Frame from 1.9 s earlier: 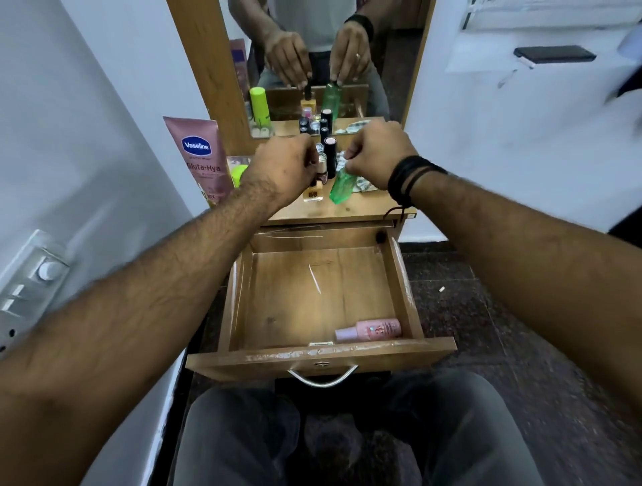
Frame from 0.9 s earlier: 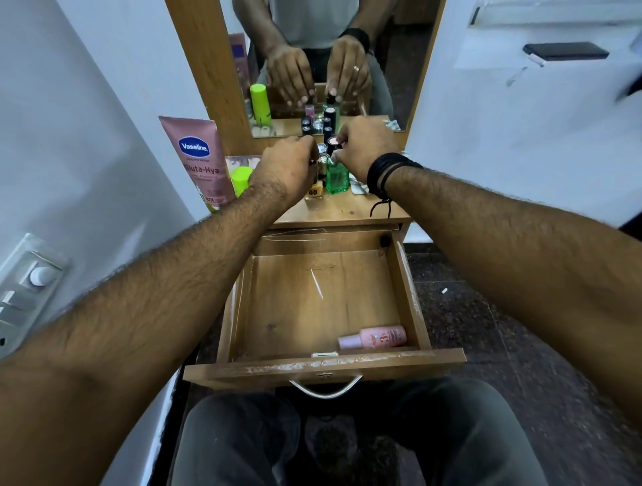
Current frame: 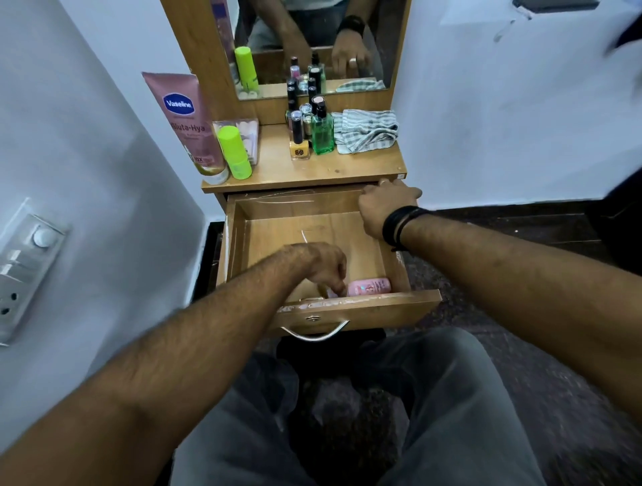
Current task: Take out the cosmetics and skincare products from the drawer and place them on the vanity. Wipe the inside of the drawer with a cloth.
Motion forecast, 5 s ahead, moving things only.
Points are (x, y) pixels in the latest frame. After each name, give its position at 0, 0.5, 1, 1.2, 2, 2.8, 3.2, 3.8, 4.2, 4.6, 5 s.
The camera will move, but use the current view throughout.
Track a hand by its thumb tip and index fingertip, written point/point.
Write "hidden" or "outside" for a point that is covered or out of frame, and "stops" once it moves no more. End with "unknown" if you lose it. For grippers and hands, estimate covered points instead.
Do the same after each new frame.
pink bottle with white cap: (363, 288) (361, 285) (344, 268) (327, 226) (271, 131) (268, 147) (268, 147) (263, 141) stops
green and white striped cloth: (365, 131) (365, 131) (365, 131) (365, 131) (365, 131) (365, 131) (365, 131) (344, 120) (354, 120) (358, 139) (356, 189)
left hand: (344, 291)/(339, 278) (343, 295)/(339, 279) (334, 260)/(336, 247) (325, 213)/(328, 198) (269, 100)/(271, 80) (260, 121)/(259, 100) (264, 122)/(261, 99) (268, 89)/(269, 61) (328, 127)/(337, 113) (337, 174)/(340, 152) (342, 192)/(333, 159)
right hand: (374, 215)/(369, 199) (372, 197)/(372, 191) (369, 206)/(367, 206) (351, 201)/(352, 200) (326, 134)/(318, 137) (320, 134)/(310, 128) (320, 138)/(315, 132) (363, 130)/(363, 114) (364, 144)/(365, 125) (374, 156)/(380, 149) (349, 178)/(355, 177)

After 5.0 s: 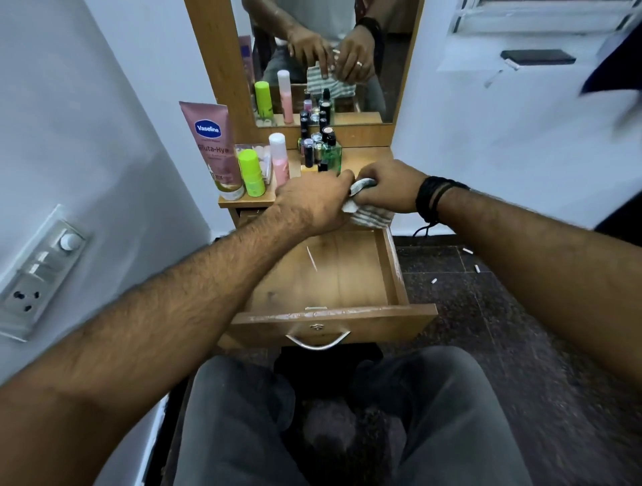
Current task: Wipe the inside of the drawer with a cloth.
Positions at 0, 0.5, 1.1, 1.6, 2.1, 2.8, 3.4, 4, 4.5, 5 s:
green and white striped cloth: (366, 205) (297, 241) (288, 262) (320, 248) (255, 256) (256, 264) (339, 306) (340, 305) (278, 314) (306, 308)
left hand: (348, 212)/(342, 182) (279, 251)/(269, 237) (253, 263)/(237, 257) (255, 265)/(240, 260) (251, 266)/(240, 261) (243, 272)/(239, 262) (238, 280)/(237, 260) stops
right hand: (355, 200)/(361, 198) (326, 237)/(331, 233) (306, 284)/(301, 257) (340, 261)/(342, 250) (277, 277)/(271, 261) (283, 277)/(280, 261) (353, 305)/(356, 304) (347, 293)/(341, 294) (312, 302)/(287, 307) (320, 294)/(319, 295)

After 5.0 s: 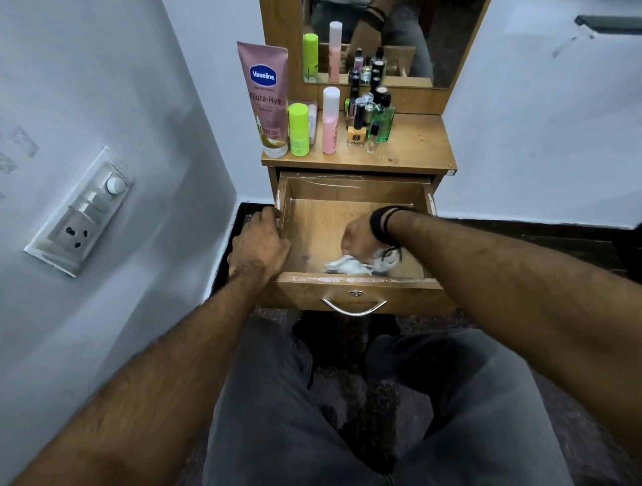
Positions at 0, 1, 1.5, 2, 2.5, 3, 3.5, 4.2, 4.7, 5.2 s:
green and white striped cloth: (358, 265) (403, 242) (375, 217) (364, 185) (301, 189) (317, 190) (375, 191) (346, 182) (330, 179) (358, 183)
right hand: (360, 258)/(357, 260) (402, 222)/(410, 203) (380, 216)/(381, 220) (354, 189)/(367, 188) (297, 202)/(302, 194) (314, 201)/(319, 189) (368, 199)/(383, 193) (332, 193)/(343, 173) (333, 193)/(332, 173) (355, 185)/(359, 176)

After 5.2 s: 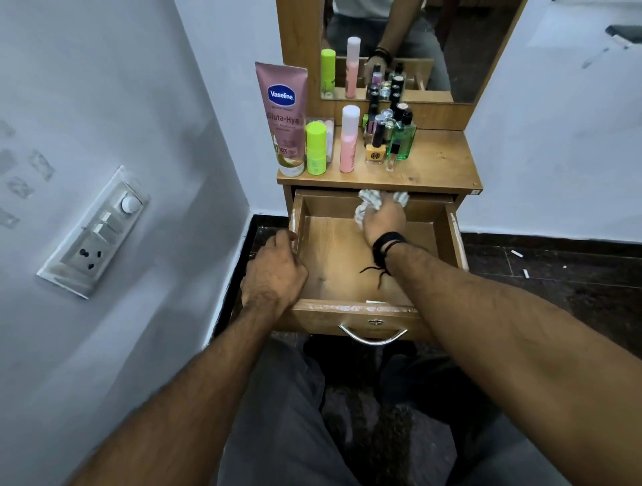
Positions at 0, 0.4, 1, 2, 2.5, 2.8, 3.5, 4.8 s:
green and white striped cloth: (376, 202) (297, 197) (305, 276) (278, 288) (261, 305) (319, 305) (314, 240) (313, 293)
left hand: (296, 255)/(291, 238) (291, 254)/(287, 241) (276, 221)/(269, 220) (234, 220)/(245, 222) (237, 210)/(250, 215) (266, 211)/(271, 221) (279, 228)/(278, 239) (265, 226)/(270, 238)
right hand: (373, 205)/(377, 195) (297, 204)/(302, 189) (298, 273)/(293, 270) (297, 284)/(274, 279) (288, 312)/(252, 308) (359, 316)/(332, 313) (313, 248)/(310, 226) (340, 286)/(323, 293)

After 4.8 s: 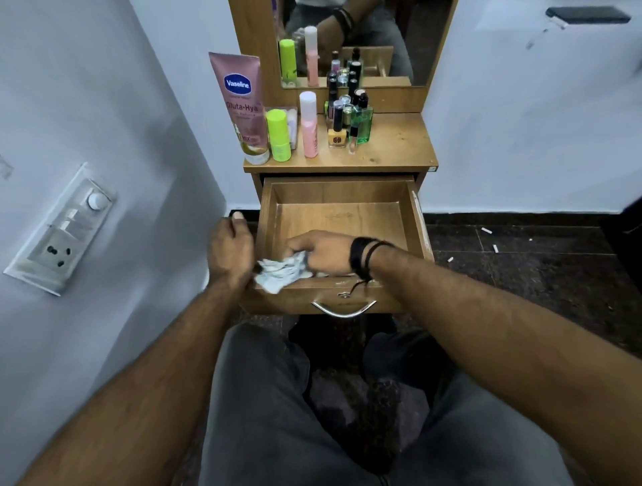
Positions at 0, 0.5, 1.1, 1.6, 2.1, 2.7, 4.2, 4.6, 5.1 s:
green and white striped cloth: (283, 272) (275, 251) (342, 264) (403, 274) (282, 283) (469, 236) (404, 244) (391, 193) (392, 223)
left hand: (234, 212)/(241, 225) (243, 212)/(247, 226) (248, 212)/(249, 224) (246, 213)/(249, 222) (247, 215)/(247, 227) (266, 216)/(255, 228) (270, 223)/(262, 228) stops
right hand: (308, 264)/(292, 271) (277, 252)/(271, 246) (351, 258)/(334, 261) (432, 266)/(404, 272) (306, 300)/(285, 292) (501, 245)/(482, 226) (417, 255)/(415, 243) (410, 193)/(407, 187) (407, 238)/(412, 223)

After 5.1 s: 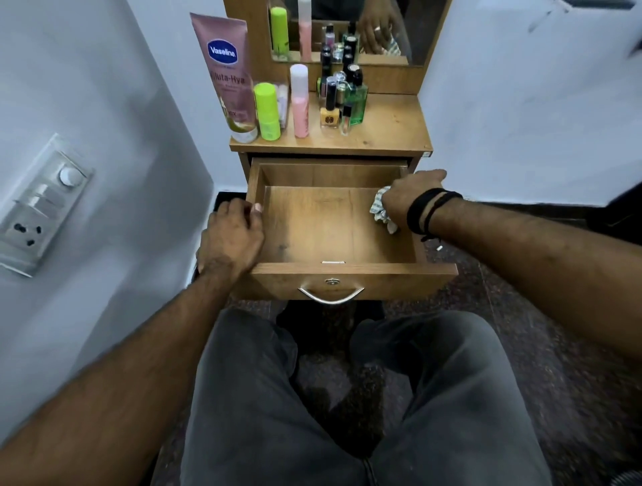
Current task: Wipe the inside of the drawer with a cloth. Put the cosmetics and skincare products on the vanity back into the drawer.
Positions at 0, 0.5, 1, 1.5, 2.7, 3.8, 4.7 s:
green and white striped cloth: (383, 208) (390, 250) (393, 254) (283, 253) (348, 183) (395, 175) (398, 100)
left hand: (257, 204)/(248, 210) (256, 205)/(249, 211) (256, 204)/(248, 211) (252, 201)/(248, 211) (347, 182)/(341, 195) (383, 175)/(372, 182) (396, 144)/(383, 129)
right hand: (398, 224)/(403, 209) (391, 245)/(383, 215) (374, 240)/(380, 248) (270, 243)/(269, 249) (366, 179)/(336, 176) (411, 172)/(412, 177) (406, 123)/(407, 115)

